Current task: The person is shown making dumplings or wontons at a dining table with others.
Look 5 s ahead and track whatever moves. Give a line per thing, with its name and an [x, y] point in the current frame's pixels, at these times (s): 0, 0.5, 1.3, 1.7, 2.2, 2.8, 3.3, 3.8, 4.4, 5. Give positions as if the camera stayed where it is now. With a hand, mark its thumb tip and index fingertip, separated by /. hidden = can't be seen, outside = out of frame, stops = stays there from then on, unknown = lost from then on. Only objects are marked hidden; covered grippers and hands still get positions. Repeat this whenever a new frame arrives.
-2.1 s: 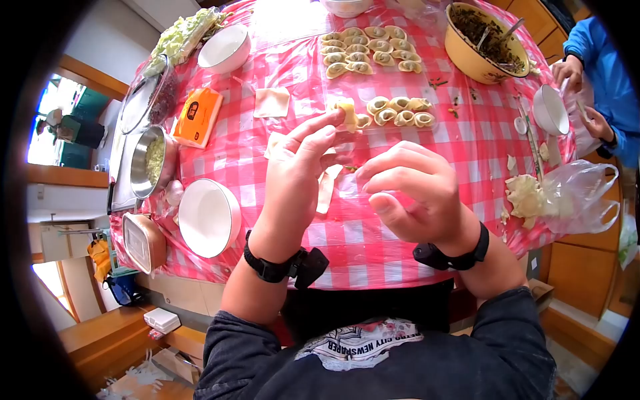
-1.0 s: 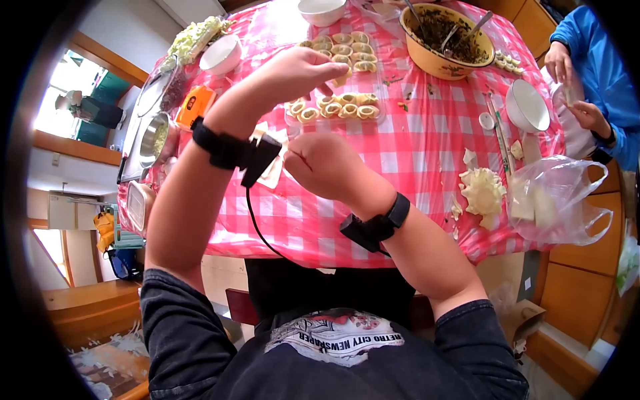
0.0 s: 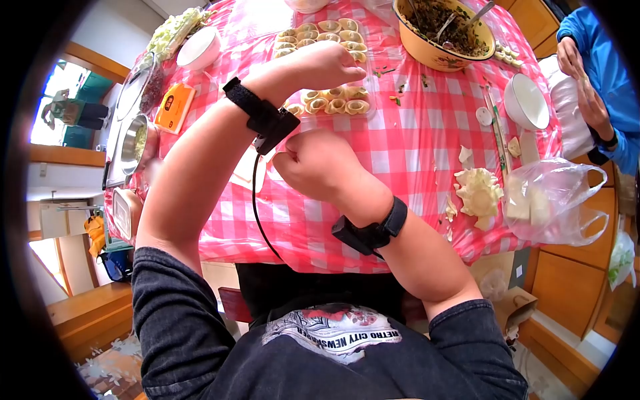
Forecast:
square wonton wrapper: [226, 96] [226, 96] [226, 96] [226, 96] [226, 96] [226, 96] [226, 96] [226, 96] [216, 101] [251, 170]
left hand: [364, 71]/[348, 72] [364, 73]/[349, 72] [364, 66]/[350, 69] [340, 29]/[337, 29] [128, 156]/[129, 126] [229, 132]/[226, 118] [240, 117]/[240, 108] [236, 109]/[236, 96] [189, 100]/[201, 94] [166, 170]/[209, 154]
right hand: [283, 154]/[299, 160] [282, 151]/[292, 161] [280, 166]/[289, 174] [276, 171]/[288, 177] [272, 170]/[282, 176] [272, 166]/[278, 169] [272, 166]/[278, 169] [271, 168]/[276, 171] [267, 161]/[278, 165] [261, 142]/[245, 146]

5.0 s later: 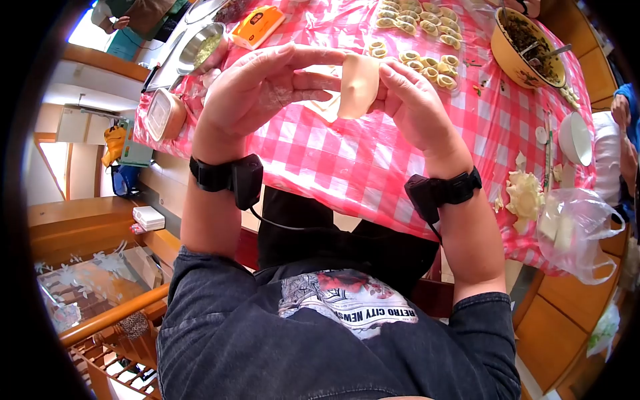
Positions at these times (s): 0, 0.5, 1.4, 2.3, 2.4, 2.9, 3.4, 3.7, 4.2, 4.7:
square wonton wrapper: [358, 86] [363, 87] [312, 121] [274, 119] [274, 119] [280, 122] [278, 120] stops
left hand: [281, 42]/[333, 49] [277, 61]/[326, 60] [278, 87]/[325, 79] [244, 98]/[294, 77] [243, 98]/[294, 78] [248, 97]/[298, 79] [257, 99]/[295, 79] [256, 98]/[291, 80] [252, 97]/[290, 78] [255, 97]/[287, 75]
right hand: [385, 63]/[360, 64] [382, 63]/[383, 62] [309, 95]/[313, 85] [279, 167]/[286, 133] [277, 176]/[287, 134] [267, 183]/[281, 145] [265, 180]/[277, 141] [261, 182]/[274, 141] [263, 174]/[279, 142] [264, 171]/[269, 140]

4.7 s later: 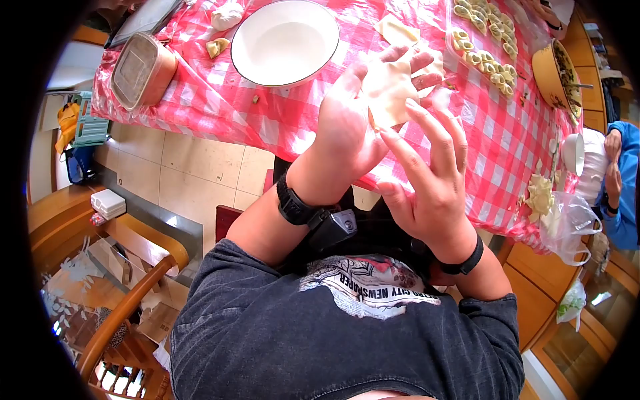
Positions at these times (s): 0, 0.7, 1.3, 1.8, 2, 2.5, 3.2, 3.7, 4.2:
square wonton wrapper: [389, 92] [388, 93] [389, 92] [390, 103] [391, 109] [410, 123] [438, 22] [398, 6] [398, 6]
left hand: [357, 56]/[414, 45] [359, 54]/[406, 41] [361, 52]/[409, 42] [353, 44]/[421, 49] [350, 45]/[430, 56] [389, 82]/[450, 94] [354, 79]/[395, 78] [339, 71]/[384, 71] [342, 74]/[387, 77]
right hand: [379, 172]/[390, 128] [374, 170]/[385, 132] [372, 174]/[385, 129] [422, 147]/[425, 121] [429, 150]/[432, 129] [444, 164]/[449, 144] [462, 13]/[461, 14] [438, 28]/[439, 25] [414, 47]/[416, 39]

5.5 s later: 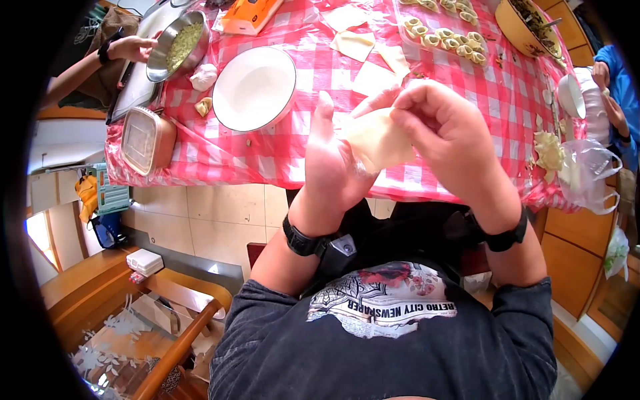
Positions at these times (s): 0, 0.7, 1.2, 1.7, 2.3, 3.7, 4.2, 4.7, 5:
square wonton wrapper: [378, 139] [370, 127] [380, 128] [355, 114] hidden [356, 118] stops
left hand: [321, 91]/[395, 87] [318, 101]/[378, 83] [350, 102]/[394, 87] [322, 90]/[363, 75] [306, 100]/[340, 81] [321, 98]/[362, 83] stops
right hand: [401, 112]/[401, 108] [413, 137]/[412, 122] [398, 183]/[407, 142] [346, 165]/[352, 114] [235, 146]/[263, 104] [369, 157]/[363, 129] [374, 160]/[368, 132] [366, 166]/[362, 138] [355, 178]/[351, 146]

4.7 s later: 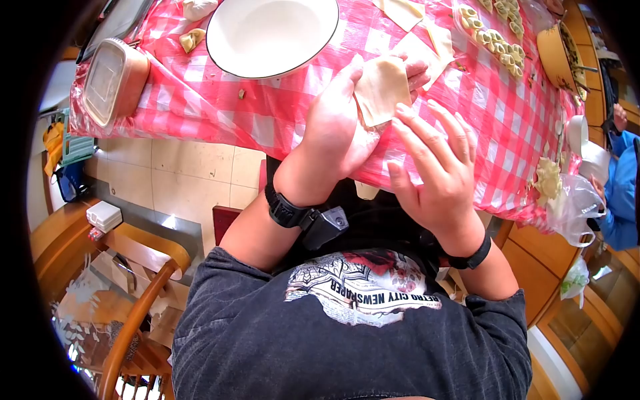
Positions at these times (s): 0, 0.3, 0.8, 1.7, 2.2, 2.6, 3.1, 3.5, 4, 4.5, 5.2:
square wonton wrapper: [383, 90] [383, 90] [382, 90] [384, 90] [384, 88] [383, 89] [382, 90] [389, 99] [519, 121] [544, 97] [523, 89]
right hand: [396, 158]/[400, 123] [380, 170]/[386, 130] [373, 173]/[381, 129] [368, 181]/[372, 139] [365, 176]/[371, 125] [366, 177]/[372, 131] [393, 200]/[400, 160] [478, 205]/[490, 180] [561, 206]/[571, 191] [608, 122]/[608, 116] [600, 82]/[595, 80]

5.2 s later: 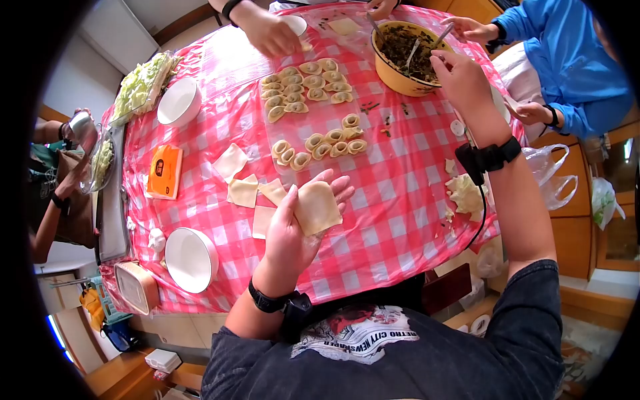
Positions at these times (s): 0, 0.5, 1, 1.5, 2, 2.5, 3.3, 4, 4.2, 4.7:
right hand: [436, 54]/[436, 53] [448, 45]/[448, 45] [441, 56]/[443, 55] [454, 52]/[449, 59] [463, 45]/[455, 49] [467, 48]/[458, 49] [467, 51]/[459, 52] [472, 53]/[462, 57] [474, 57]/[465, 66] [489, 62]/[475, 59]

